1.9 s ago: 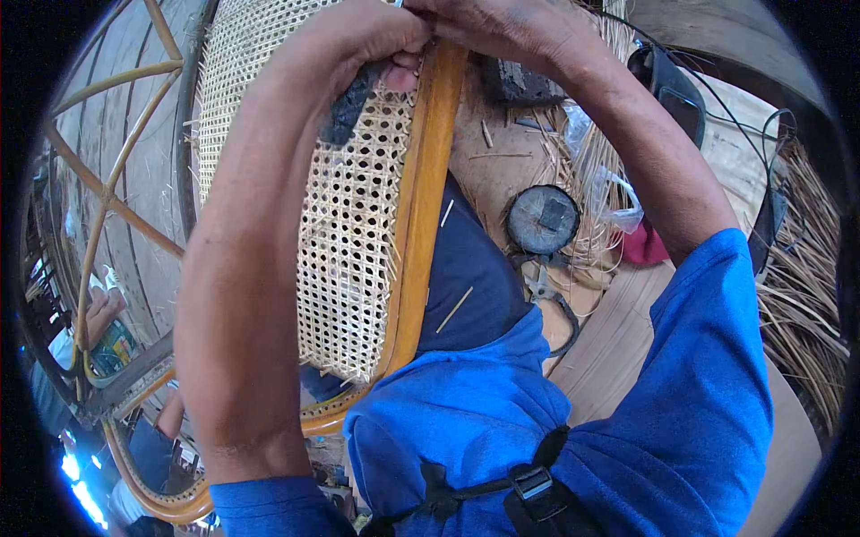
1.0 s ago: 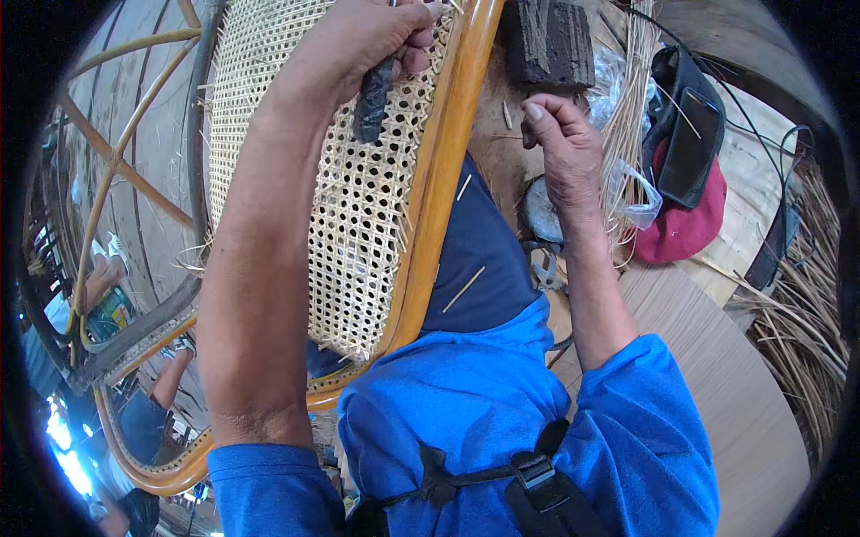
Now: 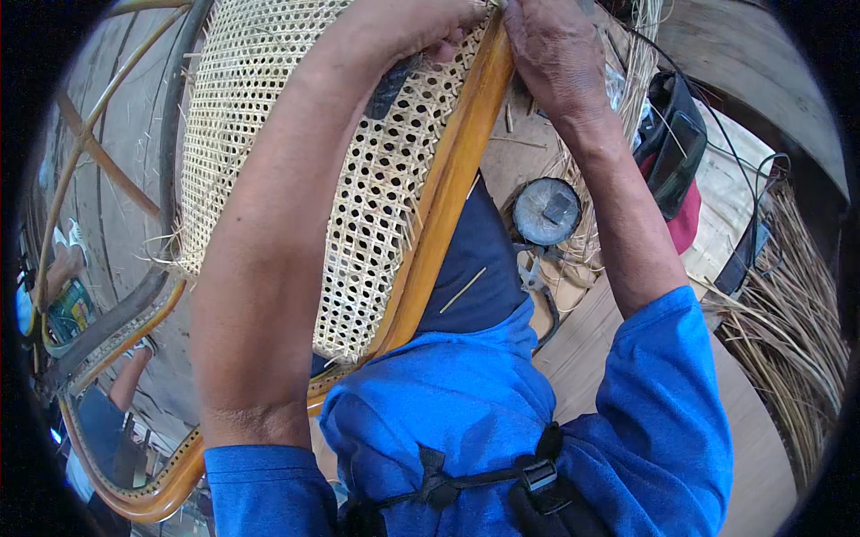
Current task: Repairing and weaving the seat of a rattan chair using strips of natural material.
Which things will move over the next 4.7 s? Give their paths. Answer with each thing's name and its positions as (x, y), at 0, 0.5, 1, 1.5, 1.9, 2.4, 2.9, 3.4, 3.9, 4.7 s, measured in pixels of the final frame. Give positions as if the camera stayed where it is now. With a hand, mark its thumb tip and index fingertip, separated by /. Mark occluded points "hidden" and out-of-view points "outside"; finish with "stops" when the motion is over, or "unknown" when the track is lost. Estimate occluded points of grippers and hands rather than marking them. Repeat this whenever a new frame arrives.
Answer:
knife with black wrapped handle: (396, 78) (417, 58) (393, 59) (390, 34) (399, 31) (415, 31) (382, 54) (522, 53) (540, 128) (517, 156)
left hand: outside/(468, 30) (484, 6)/(470, 24) (472, 6)/(454, 20) (481, 13)/(447, 21) (466, 17)/(435, 29) (466, 12)/(453, 26) (445, 2)/(436, 20) outside (490, 2)/(500, 13) (485, 11)/(464, 13)
right hand: (515, 4)/(521, 7) outside outside/(523, 1) outside/(534, 4) (510, 12)/(510, 3) (500, 7)/(510, 5) (499, 22)/(496, 5) (532, 33)/(496, 29) (542, 126)/(521, 133) (515, 163)/(498, 167)

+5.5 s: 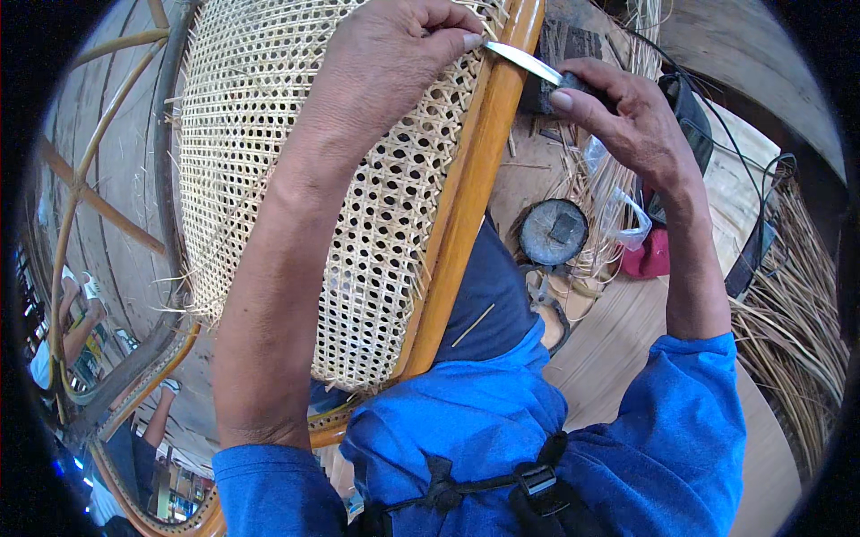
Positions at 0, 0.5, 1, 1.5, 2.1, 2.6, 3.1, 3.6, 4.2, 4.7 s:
knife with black wrapped handle: (559, 79) (549, 72) (548, 68) (553, 65) (544, 60) (558, 62) (575, 53) (557, 41) (548, 42) (543, 42)
left hand: (476, 33)/(479, 44) (476, 38)/(474, 42) (480, 22)/(482, 17) (487, 27)/(473, 40) (484, 30)/(471, 35) (490, 28)/(482, 28) (481, 17)/(478, 41) (485, 19)/(477, 38) (481, 31)/(476, 37) (472, 33)/(466, 25)
right hand: (557, 99)/(555, 82) (545, 88)/(541, 74) (546, 86)/(538, 76) (551, 81)/(547, 67) (542, 75)/(546, 79) (560, 76)/(564, 69) (584, 61)/(582, 57) (570, 51)/(563, 48) (562, 50)/(556, 51) (551, 46)/(550, 49)

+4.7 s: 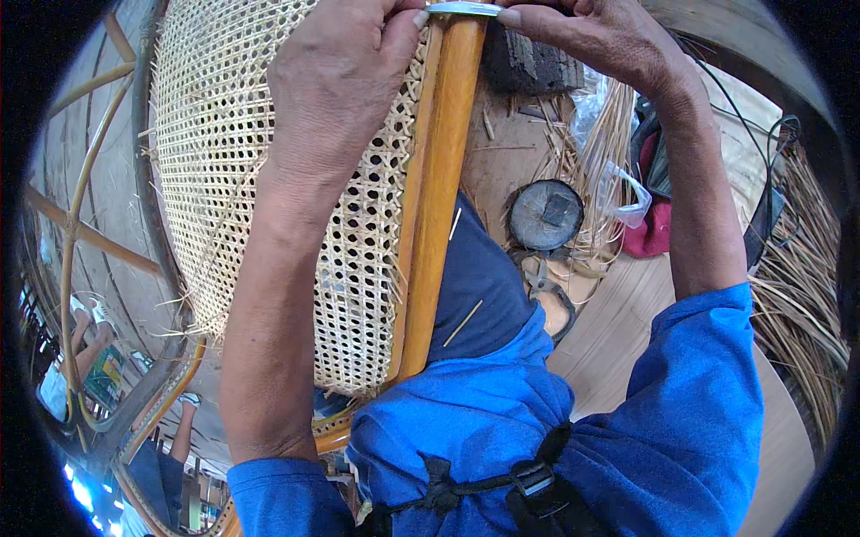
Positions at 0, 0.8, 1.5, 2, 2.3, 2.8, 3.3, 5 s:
knife with black wrapped handle: (500, 12) (533, 36) (513, 34) (527, 42) (523, 41) (494, 39) (607, 19) outside
left hand: (413, 16)/(407, 8) (411, 18)/(408, 11) (417, 11)/(416, 9) (415, 8)/(411, 4) (417, 10)/(413, 6) (408, 17)/(403, 5) (419, 97)/(415, 60) outside
right hand: (507, 16)/(511, 19) (548, 49)/(548, 40) (529, 53)/(550, 52) (538, 63)/(562, 53) (528, 60)/(550, 52) (513, 57)/(543, 53) outside outside

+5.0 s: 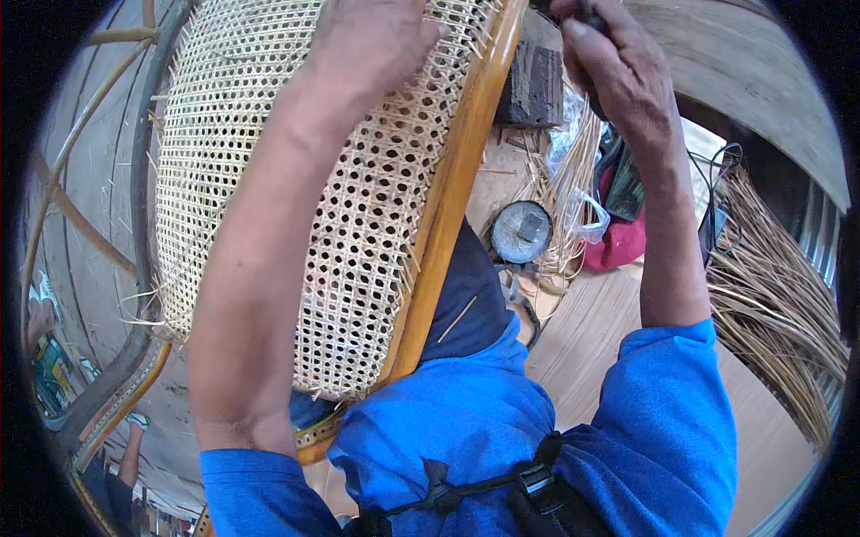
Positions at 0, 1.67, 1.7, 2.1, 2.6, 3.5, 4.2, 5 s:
knife with black wrapped handle: (586, 27) (524, 73) (524, 70) (527, 67) (528, 87) (588, 37) outside (340, 233)
left hand: (427, 17)/outside (450, 56)/outside (445, 58)/outside (440, 41)/outside (453, 37)/outside (465, 51)/outside (471, 210)/(478, 154) (368, 268)/(314, 220)
right hand: (618, 47)/(623, 18) (524, 95)/(531, 80) (524, 94)/(530, 78) (523, 87)/(534, 77) (520, 97)/(536, 94) (557, 68)/(556, 59) outside (367, 246)/(368, 221)

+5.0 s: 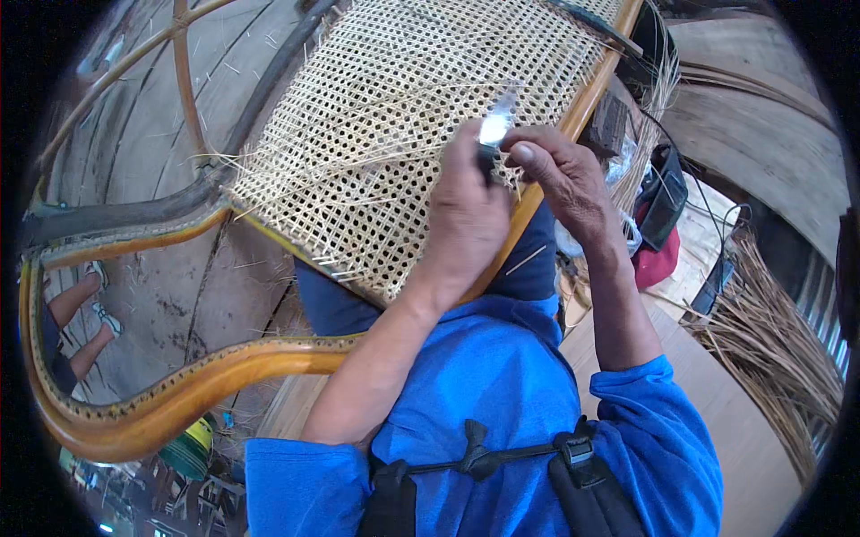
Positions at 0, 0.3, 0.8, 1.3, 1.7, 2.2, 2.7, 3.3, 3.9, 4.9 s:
knife with black wrapped handle: (489, 142) (245, 298) (233, 389) (303, 315) (391, 218) (362, 188) (368, 201) (272, 237) (352, 194) (329, 209)
long thin rattan strip: (410, 158) (404, 156) (317, 174) (381, 150) (436, 188) (472, 201) (463, 204) (389, 216) (469, 209) (410, 180)
left hand: (494, 178)/(478, 125) (258, 287)/(277, 276) (208, 376)/(209, 362) (305, 314)/(327, 317) (396, 223)/(381, 225) (417, 203)/(408, 203) (435, 205)/(407, 208) (301, 244)/(280, 257) (410, 208)/(410, 208) (392, 194)/(366, 196)
right hand: (514, 149)/(506, 145) (505, 165)/(502, 153) (360, 182)/(365, 176) (425, 142)/(426, 151) (478, 196)/(482, 189) (484, 207)/(491, 212) (475, 209)/(481, 209) (448, 182)/(457, 173) (474, 209)/(487, 215) (439, 202)/(433, 188)

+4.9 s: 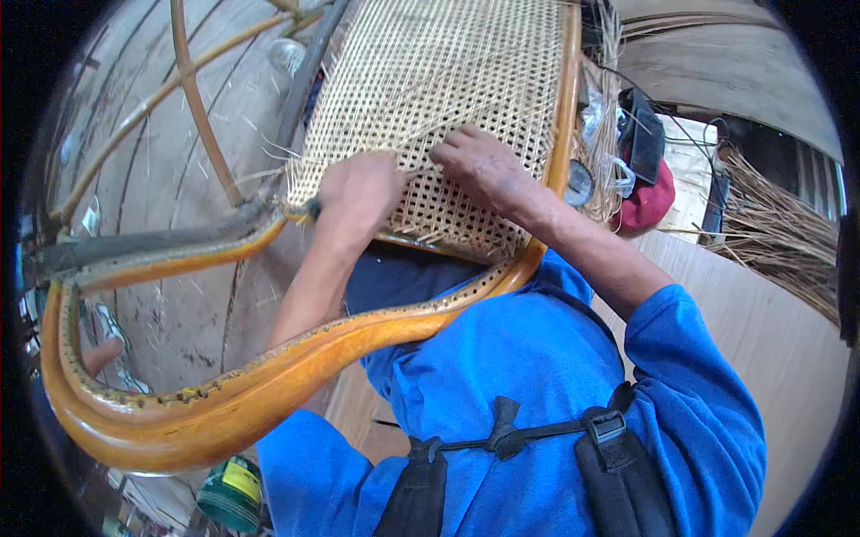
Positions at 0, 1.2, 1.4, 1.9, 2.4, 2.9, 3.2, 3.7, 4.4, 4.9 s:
knife with black wrapped handle: (349, 196) (379, 196) (373, 191) (371, 188) (304, 225) (351, 190) (349, 196) (319, 214) (337, 196) (293, 226)
long thin rattan strip: (418, 169) (433, 171) (435, 169) (450, 175) (395, 186) (434, 172) (426, 182) (384, 185) (417, 180) (391, 187)
left hand: (405, 171)/(381, 180) (395, 189)/(375, 200) (403, 180)/(387, 188) (411, 188)/(409, 189) (363, 201)/(334, 213) (396, 187)/(396, 191) (405, 187)/(395, 190) (362, 191)/(341, 202) (399, 189)/(386, 192) (359, 196)/(333, 206)
right hand: (449, 172)/(440, 161) (454, 173)/(463, 169) (457, 168)/(469, 168) (461, 176)/(477, 181) (421, 177)/(422, 160) (448, 186)/(458, 188) (437, 182)/(450, 182) (405, 181)/(411, 173) (438, 187)/(444, 185) (415, 170)/(426, 162)

